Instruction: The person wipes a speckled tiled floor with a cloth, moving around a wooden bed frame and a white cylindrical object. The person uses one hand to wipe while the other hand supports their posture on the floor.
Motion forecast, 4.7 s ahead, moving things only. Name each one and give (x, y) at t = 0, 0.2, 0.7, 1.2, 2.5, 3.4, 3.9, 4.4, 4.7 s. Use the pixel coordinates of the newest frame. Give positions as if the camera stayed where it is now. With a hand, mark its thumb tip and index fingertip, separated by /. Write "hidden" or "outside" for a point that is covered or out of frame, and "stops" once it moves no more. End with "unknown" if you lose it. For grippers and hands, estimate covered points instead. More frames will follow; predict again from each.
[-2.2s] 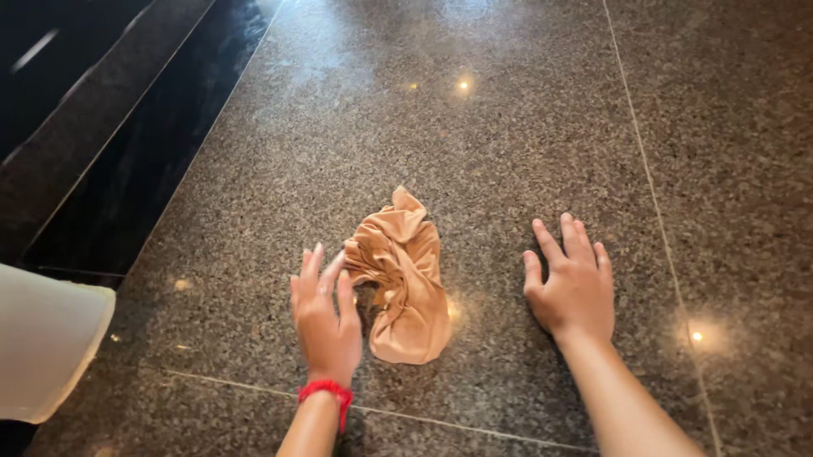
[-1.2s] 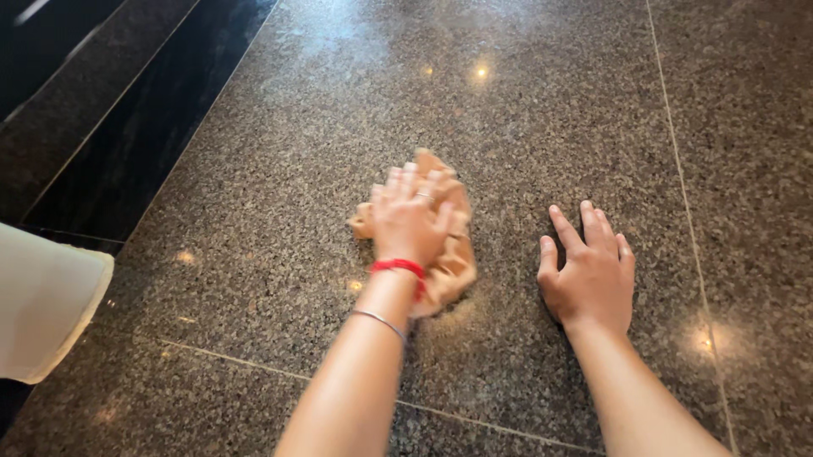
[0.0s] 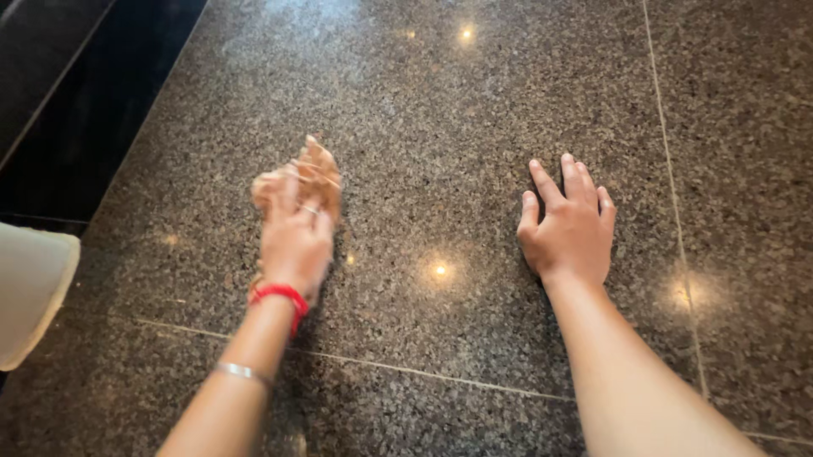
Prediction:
tan cloth: (297, 209) (392, 231) (308, 146) (163, 293) (275, 238) (474, 239) (490, 225) (566, 291) (404, 251)
left hand: (331, 210)/(326, 187) (427, 242)/(426, 214) (339, 147)/(329, 119) (199, 260)/(134, 267) (312, 224)/(307, 202) (289, 224)/(241, 207) (297, 220)/(250, 203) stops
right hand: (528, 196)/(535, 162) (528, 195)/(535, 161) (528, 196)/(534, 163) (532, 196)/(538, 163) (532, 191)/(537, 157) (546, 202)/(550, 175) (421, 189)/(467, 146) (543, 251)/(570, 225) (366, 233)/(348, 197)

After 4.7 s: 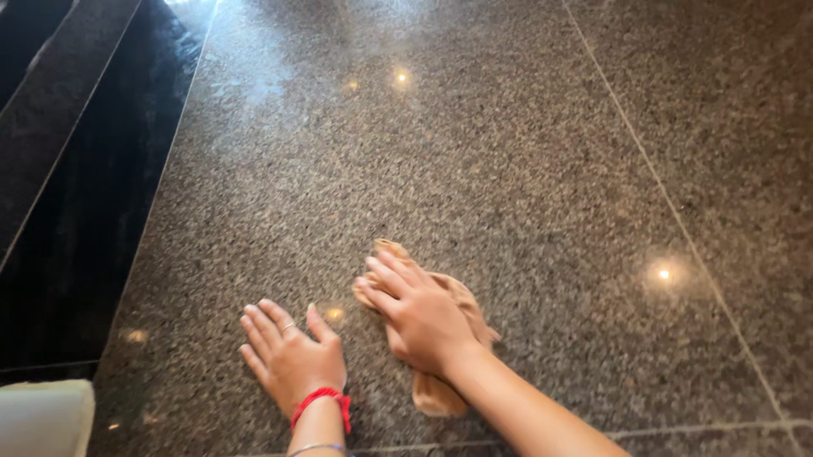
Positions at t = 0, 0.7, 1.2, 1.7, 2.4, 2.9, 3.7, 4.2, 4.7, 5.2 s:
tan cloth: (432, 324) hidden hidden (531, 363) (622, 328) (678, 354) (685, 412) (737, 368) outside (602, 402)
left hand: (312, 311)/(260, 302) (322, 311)/(272, 302) (309, 320)/(255, 310) (296, 339)/(240, 333) (340, 406)/(267, 381) outside/(271, 405) outside/(310, 426) outside/(297, 433) outside/(298, 437) outside/(295, 442)
right hand: (389, 314)/(364, 282) (653, 187)/(653, 154) (642, 198)/(661, 168) (501, 374)/(473, 335) (604, 331)/(571, 273) (686, 373)/(652, 325) (683, 444)/(659, 383) (719, 372)/(694, 317) outside (579, 398)/(549, 355)

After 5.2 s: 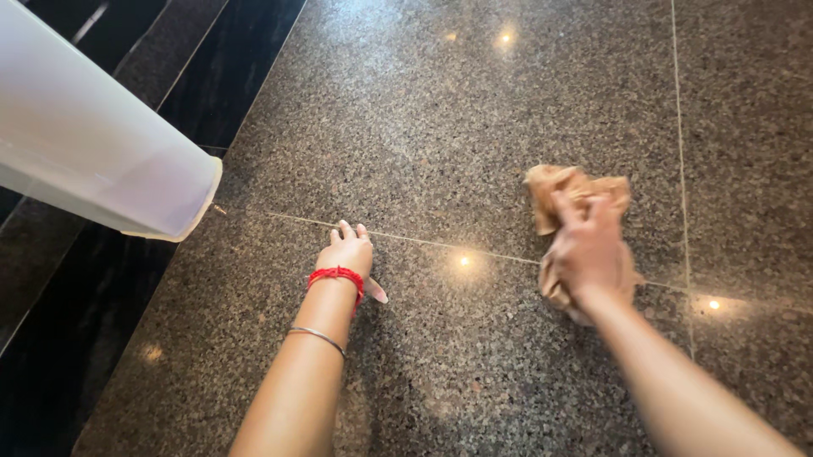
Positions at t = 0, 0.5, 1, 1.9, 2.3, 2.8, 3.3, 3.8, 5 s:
tan cloth: (581, 235) (453, 311) (718, 293) (598, 211) outside (596, 304) outside (665, 314) (302, 322)
left hand: (382, 305)/(356, 222) (381, 262)/(367, 235) (383, 278)/(368, 246) (366, 309)/(364, 253) (371, 304)/(364, 247) (350, 279)/(363, 246) (355, 279)/(362, 247) (393, 280)/(379, 251) (328, 298)/(306, 271)
right hand: (565, 227)/(555, 198) (461, 318)/(427, 291) (693, 283)/(705, 251) (596, 213)/(590, 177) outside (594, 299)/(579, 263) outside (648, 302)/(657, 284) (585, 291)/(581, 274)

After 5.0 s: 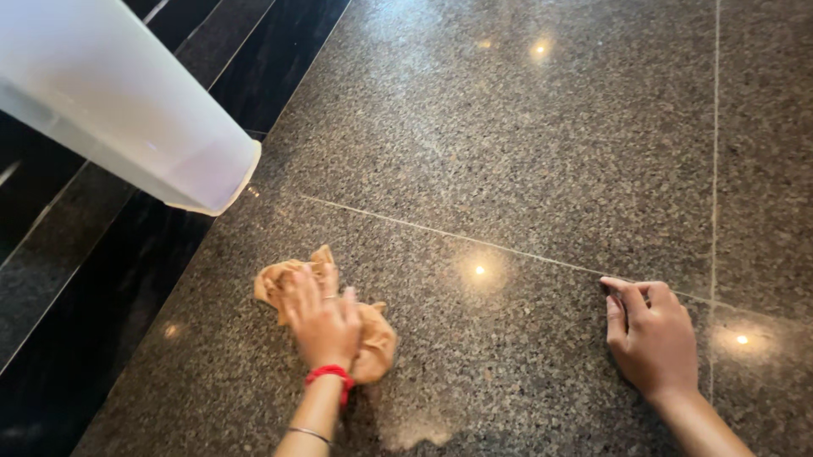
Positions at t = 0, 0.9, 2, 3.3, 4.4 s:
tan cloth: (325, 311) (367, 307) (378, 273) (443, 206) (239, 261)
left hand: (352, 290)/(332, 263) (401, 303)/(383, 260) (431, 288)/(418, 258) (483, 228)/(468, 187) (283, 250)/(250, 237)
right hand: (611, 300)/(607, 283) (608, 306)/(608, 276) (618, 316)/(599, 286) (517, 253)/(506, 222) (517, 249)/(503, 218)

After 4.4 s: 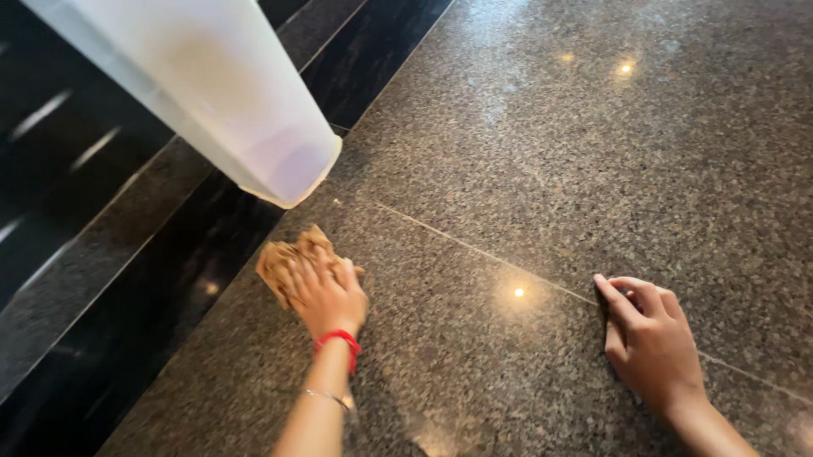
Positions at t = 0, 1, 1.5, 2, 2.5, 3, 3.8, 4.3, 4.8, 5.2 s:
tan cloth: (305, 269) (316, 308) (442, 307) (287, 292) (292, 252) (253, 219) (197, 262) (164, 250) (248, 321) (132, 314)
left hand: (349, 265)/(319, 247) (363, 314)/(335, 288) (496, 340)/(472, 292) (335, 298)/(310, 274) (339, 265)/(322, 232) (299, 227)/(286, 194) (252, 260)/(234, 246) (193, 249)/(184, 231) (281, 346)/(278, 303) (166, 327)/(149, 292)
right hand: (611, 317)/(600, 279) (621, 348)/(599, 282) (636, 348)/(599, 284) (512, 317)/(486, 299) (381, 292)/(392, 252) (393, 293)/(400, 256) (392, 295)/(402, 256) (397, 298)/(405, 257) (406, 299)/(415, 259) (410, 299)/(416, 259)

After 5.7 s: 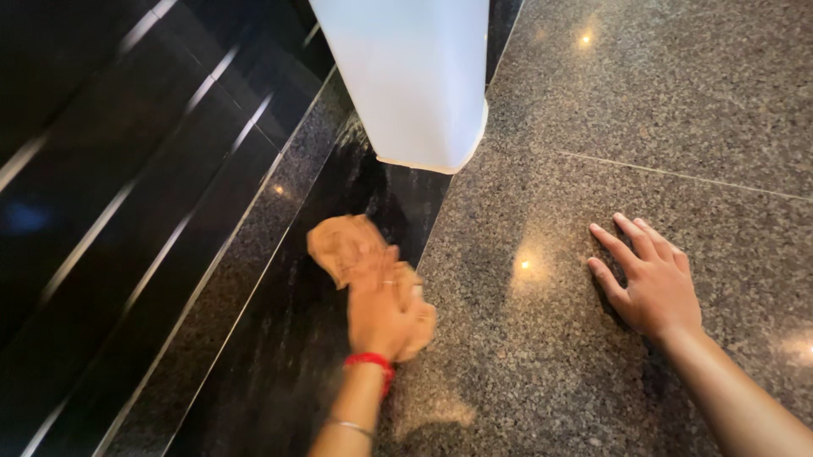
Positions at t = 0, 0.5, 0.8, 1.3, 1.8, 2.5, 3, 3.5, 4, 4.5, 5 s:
tan cloth: (371, 282) (515, 304) (497, 303) (640, 246) (643, 280) (461, 281) (386, 211) (328, 232) (321, 282) (374, 289) (358, 268)
left hand: (417, 290)/(393, 248) (534, 310)/(532, 269) (379, 248)/(366, 229) (368, 247)/(343, 220) (363, 245)/(337, 218) (460, 247)/(431, 206) (378, 186)/(359, 152) (318, 215)/(296, 189) (309, 277)/(279, 274) (349, 325)/(355, 329) (261, 358)/(215, 327)
right hand: (593, 265)/(596, 224) (586, 248)/(599, 213) (446, 308)/(458, 261) (589, 238)/(599, 203) (602, 280)/(593, 237) (533, 247)/(528, 215) (529, 252)/(525, 222) (536, 247)/(530, 217) (548, 251)/(545, 221) (362, 351)/(376, 298) (353, 270)/(354, 230)

